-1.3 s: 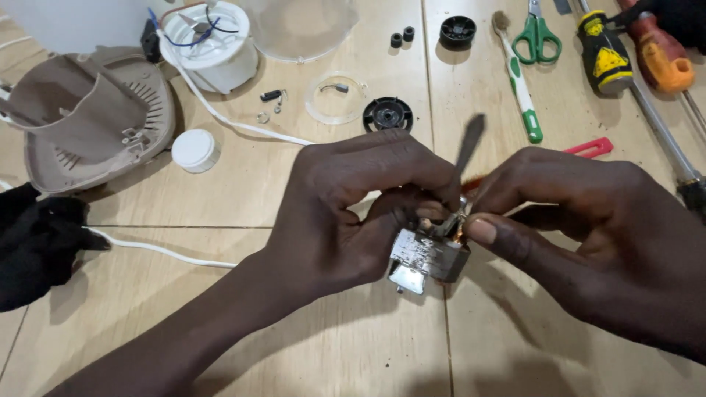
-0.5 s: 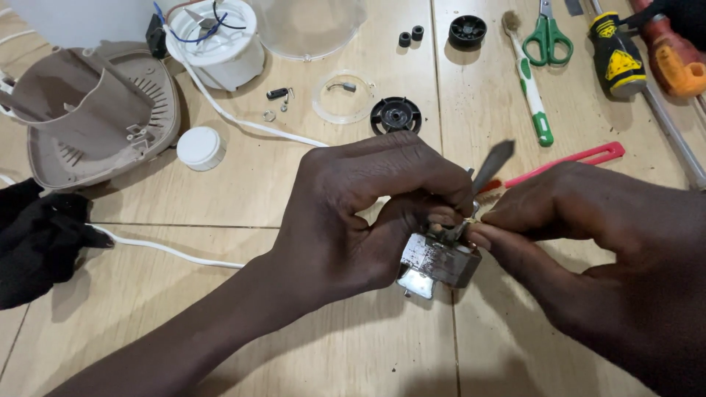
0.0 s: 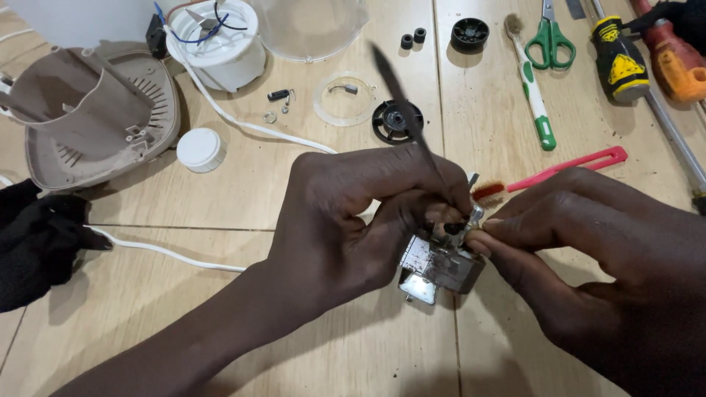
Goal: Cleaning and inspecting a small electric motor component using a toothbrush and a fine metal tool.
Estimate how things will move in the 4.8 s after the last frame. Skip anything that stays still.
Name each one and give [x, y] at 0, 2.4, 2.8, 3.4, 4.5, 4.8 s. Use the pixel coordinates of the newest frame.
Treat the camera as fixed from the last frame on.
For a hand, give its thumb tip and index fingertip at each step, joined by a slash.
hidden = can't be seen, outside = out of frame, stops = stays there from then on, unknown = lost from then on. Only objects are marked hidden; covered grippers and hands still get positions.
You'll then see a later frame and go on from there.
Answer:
small electric motor: [442, 262] [444, 270] [452, 275] [467, 274] [450, 236] [450, 220]
thin metal needle file: [413, 124] [409, 109] [424, 99] [649, 191] [527, 228] [521, 235]
left hand: [420, 186]/[465, 210] [424, 195]/[450, 208] [442, 201]/[451, 211] [513, 288]/[485, 178] [482, 275]/[454, 179] [437, 193]/[430, 159]

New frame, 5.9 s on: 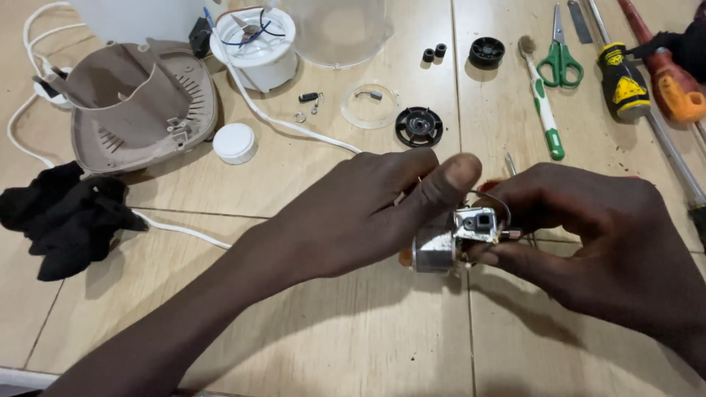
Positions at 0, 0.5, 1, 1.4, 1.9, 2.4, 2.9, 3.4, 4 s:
small electric motor: [439, 240] [427, 228] [451, 241] stops
thin metal needle file: [527, 226] [527, 226] [527, 226] [527, 226] [529, 222] [537, 223] [528, 217] [534, 211] [534, 211]
carbon brush with spring: [374, 95] [374, 95] [374, 95] [374, 95] [374, 95] [374, 95] [371, 93] [422, 127] hidden
left hand: [469, 169]/[423, 227] [448, 300]/[428, 225] [428, 252]/[425, 196] [339, 82]/[330, 74] [362, 98]/[376, 83] [340, 98]/[341, 81] [369, 96]/[367, 84] [418, 120]/[412, 117] [464, 230]/[478, 222]
right hand: [484, 254]/[487, 204] [475, 251]/[484, 210] [507, 255]/[486, 196] [575, 158]/[567, 154] [527, 227]/[544, 227] [535, 221]/[554, 225] [524, 221]/[550, 219] [533, 217]/[554, 218] [530, 217]/[555, 222]

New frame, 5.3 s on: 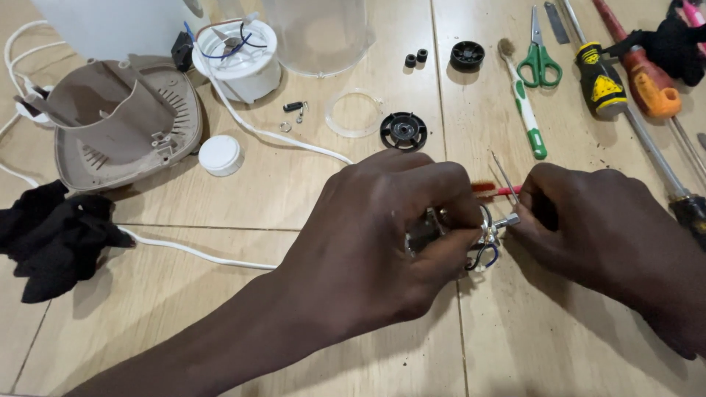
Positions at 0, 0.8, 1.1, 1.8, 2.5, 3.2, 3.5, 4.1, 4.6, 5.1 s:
small electric motor: [439, 237] [443, 243] [442, 234] [439, 234] [436, 239] [459, 251] [443, 265] stops
thin metal needle file: [521, 210] [517, 208] [519, 206] [617, 166] [566, 210] [620, 193] [599, 191] [570, 198] [563, 201] [555, 203]
left hand: [460, 235]/[465, 232] [469, 233]/[463, 228] [478, 252]/[466, 218] [458, 235]/[467, 219] [462, 233]/[460, 218] [503, 261]/[466, 204] [449, 219]/[476, 185] [452, 223]/[469, 209] [456, 223]/[468, 212] [461, 224]/[467, 215]
right hand: [514, 216]/[541, 218] [512, 217]/[538, 217] [512, 218]/[538, 217] [596, 149]/[588, 170] [573, 207]/[541, 212] [637, 171]/[619, 154] [609, 178]/[610, 155] [576, 173]/[534, 204] [582, 176]/[542, 201] [583, 185]/[540, 195]

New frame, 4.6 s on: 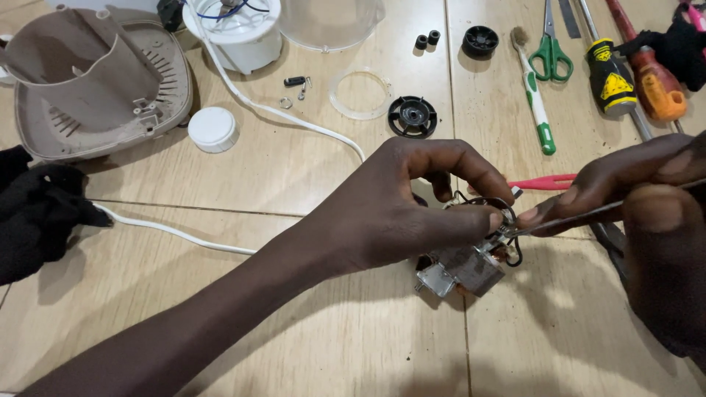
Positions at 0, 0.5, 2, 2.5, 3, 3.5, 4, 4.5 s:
small electric motor: [468, 265] [467, 264] [469, 262] [470, 263] [470, 263] [473, 265] [480, 262] [487, 265]
thin metal needle file: [620, 204] [608, 206] [608, 208] [601, 204] [604, 207] [608, 212] [645, 197] [680, 149]
left hand: [494, 220]/[501, 209] [500, 222]/[502, 212] [503, 218]/[502, 217] [495, 216]/[505, 218] [485, 218]/[506, 220] [497, 219]/[504, 220] [545, 222]/[538, 207] [549, 216]/[529, 222]
right hand: [641, 178]/[577, 201] [637, 188]/[572, 194] [638, 188]/[573, 194] [625, 177]/[568, 190] [614, 177]/[558, 219] [623, 194]/[601, 185] [592, 179]/[583, 186] [527, 239]/[546, 233]

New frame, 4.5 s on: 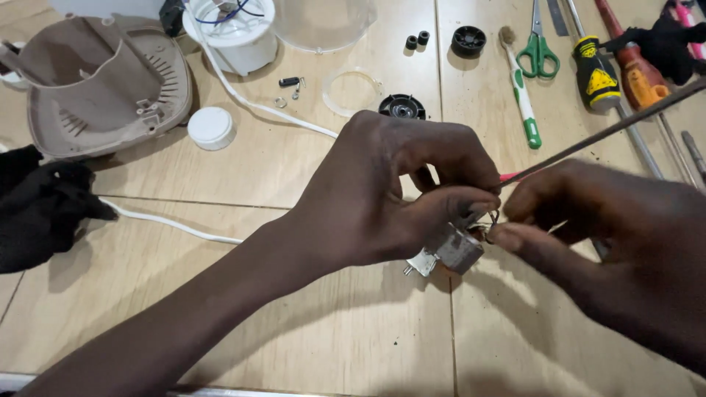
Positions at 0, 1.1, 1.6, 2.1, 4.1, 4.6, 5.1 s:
small electric motor: [452, 247] [461, 248] [460, 245] [456, 243] [457, 233] [454, 234] [457, 245]
thin metal needle file: [612, 130] [608, 127] [583, 116] [509, 106] [442, 183] [428, 117] [402, 99]
left hand: [502, 197]/[489, 205] [506, 198]/[493, 203] [501, 195]/[489, 199] [489, 185]/[485, 192] [469, 209]/[474, 210] [457, 197]/[472, 189] [460, 185]/[471, 176]
right hand: [500, 226]/[519, 220] [488, 235]/[501, 242] [488, 235]/[509, 241] [488, 232]/[507, 240] unknown

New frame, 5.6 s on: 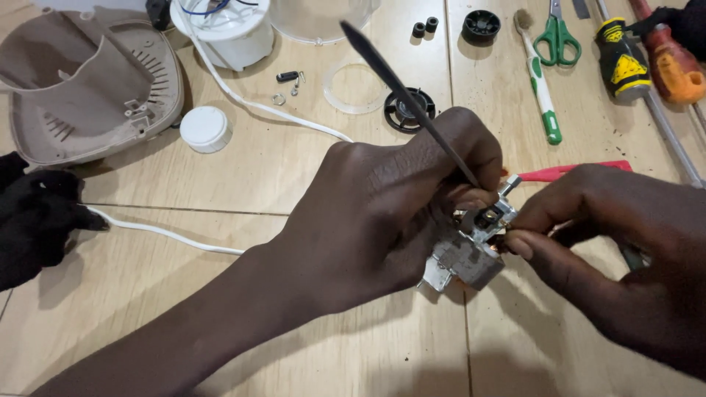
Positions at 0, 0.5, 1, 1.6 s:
small electric motor: [466, 256] [478, 256] [489, 256] [443, 209]
thin metal needle file: [415, 108] [527, 217] outside [666, 69]
left hand: [475, 192]/[484, 184] [552, 234]/[552, 214] [555, 297]/[474, 192] [477, 258]/[437, 168]
right hand: [516, 235]/[520, 239] [552, 251]/[592, 151] [689, 76]/outside [616, 89]/[646, 126]

